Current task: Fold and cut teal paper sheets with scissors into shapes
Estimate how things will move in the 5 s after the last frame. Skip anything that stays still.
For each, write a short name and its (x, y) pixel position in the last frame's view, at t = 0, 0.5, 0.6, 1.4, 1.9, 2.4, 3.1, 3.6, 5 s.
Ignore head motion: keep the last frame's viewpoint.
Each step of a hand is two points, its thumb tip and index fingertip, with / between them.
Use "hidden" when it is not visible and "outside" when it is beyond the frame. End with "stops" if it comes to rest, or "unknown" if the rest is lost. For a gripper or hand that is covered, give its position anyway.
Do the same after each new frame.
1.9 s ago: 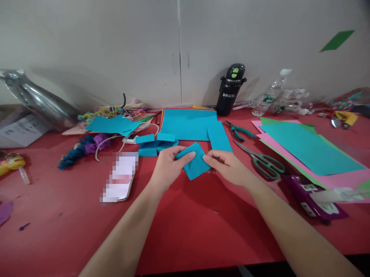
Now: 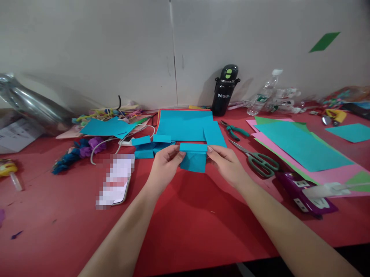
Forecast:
folded teal paper: (194, 158) (196, 157) (195, 158) (191, 154) (193, 159) (193, 153) (188, 158) (189, 151) (183, 149)
left hand: (189, 151)/(185, 159) (189, 155)/(188, 160) (188, 156)/(186, 163) (192, 152)/(187, 150) (198, 164)/(195, 151) (187, 155)/(179, 159) (178, 157)/(178, 153) (184, 155)/(182, 152) (173, 145)/(177, 141)
right hand: (206, 148)/(209, 161) (206, 153)/(210, 164) (205, 154)/(209, 165) (195, 162)/(193, 160) (198, 156)/(203, 161) (208, 146)/(213, 153) (199, 165)/(197, 157) (200, 161)/(200, 158) (210, 147)/(211, 145)

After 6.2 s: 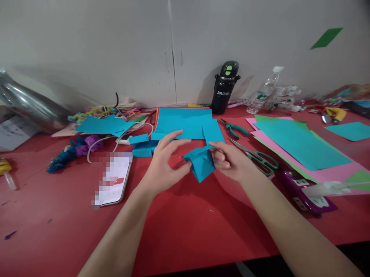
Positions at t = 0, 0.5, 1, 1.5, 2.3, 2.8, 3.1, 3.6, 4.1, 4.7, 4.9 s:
folded teal paper: (201, 163) (194, 162) (194, 170) (191, 167) (191, 169) (187, 174) (181, 172) stops
green-handled scissors: (254, 156) (254, 156) (252, 156) (214, 161) (227, 155) (224, 153) (220, 159) stops
small flat teal paper sheet: (213, 133) (213, 133) (213, 133) (198, 138) (193, 136) stops
left hand: (187, 160)/(191, 145) (189, 152)/(187, 157) (191, 154)/(180, 165) (186, 152)/(176, 163) (186, 153)/(176, 164) (187, 157)/(176, 167) (180, 155)/(168, 166) (177, 153)/(164, 164) stops
right hand: (208, 142)/(220, 153) (207, 145)/(206, 153) (241, 146)/(243, 149) (212, 162)/(218, 162) (234, 163)/(237, 167) (222, 167)/(226, 158) (219, 170)/(223, 167) (220, 165)/(223, 163) stops

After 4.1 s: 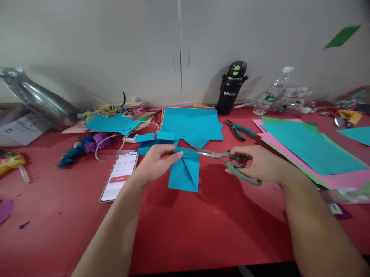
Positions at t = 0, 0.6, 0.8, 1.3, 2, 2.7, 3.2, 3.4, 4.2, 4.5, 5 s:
green-handled scissors: (225, 158) (224, 158) (224, 159) (226, 157) (220, 160) (221, 160) (220, 160) (219, 160) (219, 162) (219, 163) (222, 157)
left hand: (184, 153)/(170, 163) (185, 153)/(172, 163) (186, 154)/(171, 164) (186, 154)/(170, 164) (188, 156)/(180, 167) (188, 156)/(182, 167) (188, 157)/(184, 167) (188, 158)/(183, 168) stops
right hand: (228, 167)/(230, 165) (227, 167)/(229, 165) (227, 167)/(229, 166) (225, 172)/(230, 164) (220, 171)/(228, 167) (221, 170)/(229, 168) (220, 170)/(227, 168) (220, 170)/(226, 169) (220, 171)/(227, 172) (219, 173)/(229, 174) (221, 172)/(230, 167)

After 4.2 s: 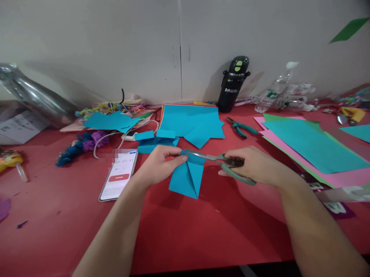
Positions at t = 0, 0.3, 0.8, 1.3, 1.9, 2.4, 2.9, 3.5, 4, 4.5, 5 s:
folded teal paper: (187, 175) (187, 176) (189, 174) (188, 155) (195, 149) (198, 148) (198, 150) (208, 190) (195, 169) (180, 149) (181, 153)
green-handled scissors: (220, 160) (220, 161) (224, 155) (227, 150) (231, 138) (233, 136) (234, 134) (222, 144) (228, 141) (222, 154) (221, 155)
left hand: (189, 156)/(182, 167) (190, 156)/(181, 167) (190, 156)/(181, 167) (183, 147)/(187, 146) (189, 155)/(204, 153) (189, 141)/(185, 154) (187, 140)/(184, 146) (215, 173)/(210, 168) (199, 153)/(196, 159) (177, 139)/(177, 142) (180, 141)/(179, 147)
right hand: (221, 170)/(228, 170) (220, 172)/(231, 172) (222, 170)/(232, 165) (222, 164)/(233, 161) (211, 150)/(218, 147) (211, 151)/(218, 147) (213, 150)/(219, 147) (214, 174)/(214, 165) (215, 150)/(227, 156) (217, 166)/(228, 163) (218, 168)/(227, 165)

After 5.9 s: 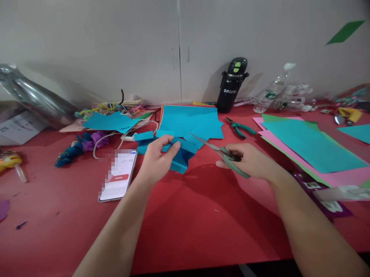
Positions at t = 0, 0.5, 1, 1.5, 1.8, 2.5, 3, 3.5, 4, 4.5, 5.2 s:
left hand: (181, 142)/(180, 149) (181, 142)/(179, 148) (180, 143)/(180, 148) (181, 142)/(180, 149) (181, 142)/(180, 148) (182, 143)/(182, 148) (185, 145)/(186, 146) stops

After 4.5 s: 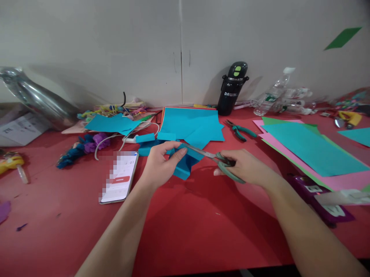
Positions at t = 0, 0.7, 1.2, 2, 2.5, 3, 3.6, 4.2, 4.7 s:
folded teal paper: (186, 160) (185, 160) (185, 161) (189, 163) (188, 163) (186, 165) (199, 185) (200, 183) (198, 177)
green-handled scissors: (218, 158) (220, 157) (218, 159) (217, 160) (225, 151) (228, 156) (236, 139) (245, 134) (239, 136)
left hand: (187, 148)/(189, 150) (187, 148)/(188, 151) (187, 150)/(189, 151) (191, 154)/(194, 153) (192, 151)/(191, 154) (188, 149)/(188, 140) (205, 166)/(200, 144) (206, 164)/(203, 145) (201, 158)/(200, 144)
right hand: (215, 171)/(229, 168) (216, 171)/(229, 166) (215, 175)/(225, 170) (213, 173)/(225, 169) (220, 162)/(234, 160) (227, 171)/(234, 163) (213, 160)/(223, 155) (216, 154)/(228, 150) (216, 154)/(226, 152)

